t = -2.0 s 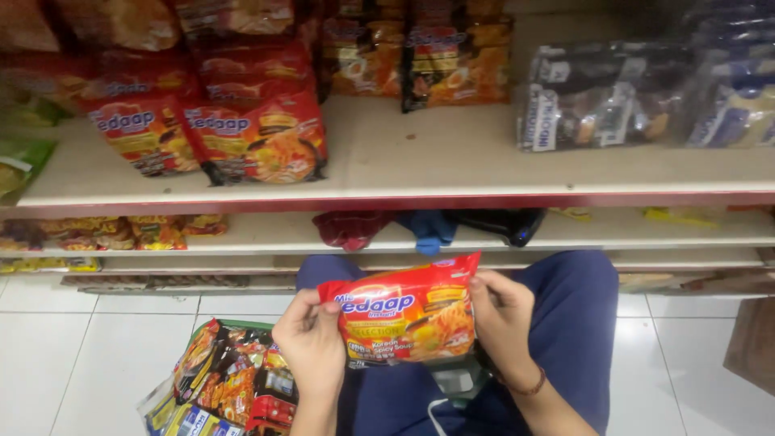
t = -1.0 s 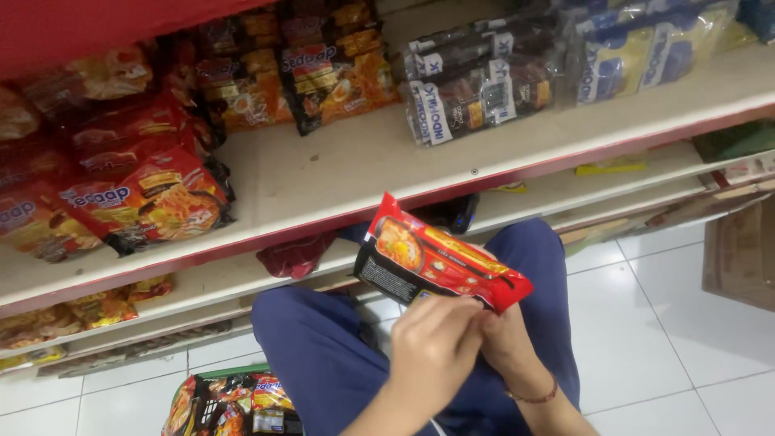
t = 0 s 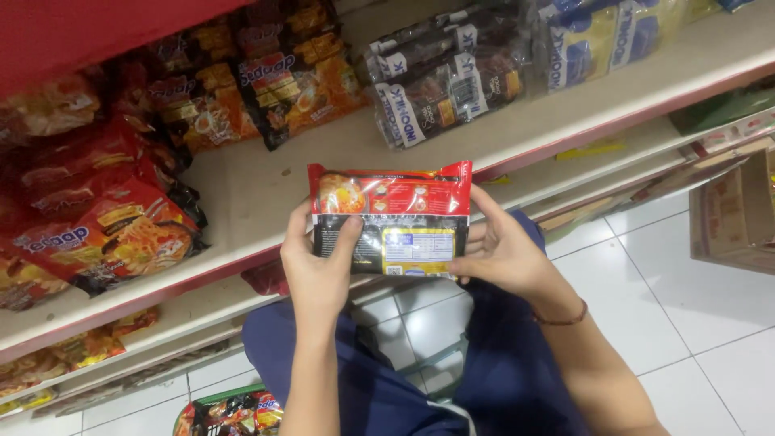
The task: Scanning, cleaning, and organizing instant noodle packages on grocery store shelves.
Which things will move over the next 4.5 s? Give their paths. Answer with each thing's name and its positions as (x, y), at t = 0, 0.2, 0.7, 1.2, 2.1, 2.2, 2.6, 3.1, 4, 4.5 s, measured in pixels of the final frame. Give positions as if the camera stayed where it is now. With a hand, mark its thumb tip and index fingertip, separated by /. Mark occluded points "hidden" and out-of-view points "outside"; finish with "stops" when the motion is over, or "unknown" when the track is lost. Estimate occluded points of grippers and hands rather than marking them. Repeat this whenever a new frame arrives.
red Mie Sedaap noodle packet: (390, 222) (388, 217) (397, 209) (393, 208) (396, 209) (396, 210) (399, 205) (396, 206) (396, 199) (408, 200)
black handheld barcode scanner: hidden hidden hidden hidden hidden hidden hidden (388, 310) (433, 376) (359, 276)
left hand: (356, 219)/(330, 194) (356, 213)/(328, 186) (364, 197)/(336, 176) (340, 188)/(311, 161) (411, 277)/(412, 269) (410, 267)/(407, 264) (425, 241)/(423, 220) (395, 348)/(384, 315) (410, 380)/(414, 355) (363, 302)/(336, 271)
right hand: (451, 260)/(457, 181) (454, 251)/(469, 183) (451, 259)/(441, 234) (448, 257)/(438, 237) (456, 254)/(444, 240) (457, 253)/(444, 239) (460, 252)/(447, 238) (455, 251)/(444, 236) (458, 245)/(447, 231) (478, 228)/(475, 209)

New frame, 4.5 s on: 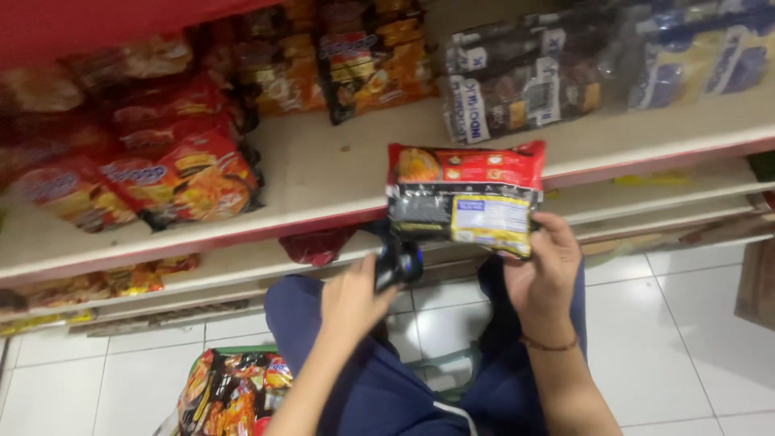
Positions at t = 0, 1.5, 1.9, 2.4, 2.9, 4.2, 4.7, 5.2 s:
red Mie Sedaap noodle packet: (465, 197) (60, 248) (74, 224) (97, 219) hidden (94, 211) stops
black handheld barcode scanner: (397, 265) (377, 239) (377, 239) (377, 239) (377, 239) (377, 239) (377, 239) (397, 228)
red Mie Sedaap noodle packet: hidden hidden hidden hidden hidden (275, 392) (362, 334) (522, 299)
left hand: (399, 290)/(377, 256) (38, 284)/(10, 263) (63, 251)/(37, 226) (86, 246)/(31, 219) unknown
right hand: (532, 237)/(533, 217) (106, 269)/(98, 229) (136, 235)/(70, 166) (222, 214)/(214, 134) (270, 185)/(283, 157) (302, 369)/(297, 355) (422, 303)/(416, 297) (548, 293)/(524, 273)

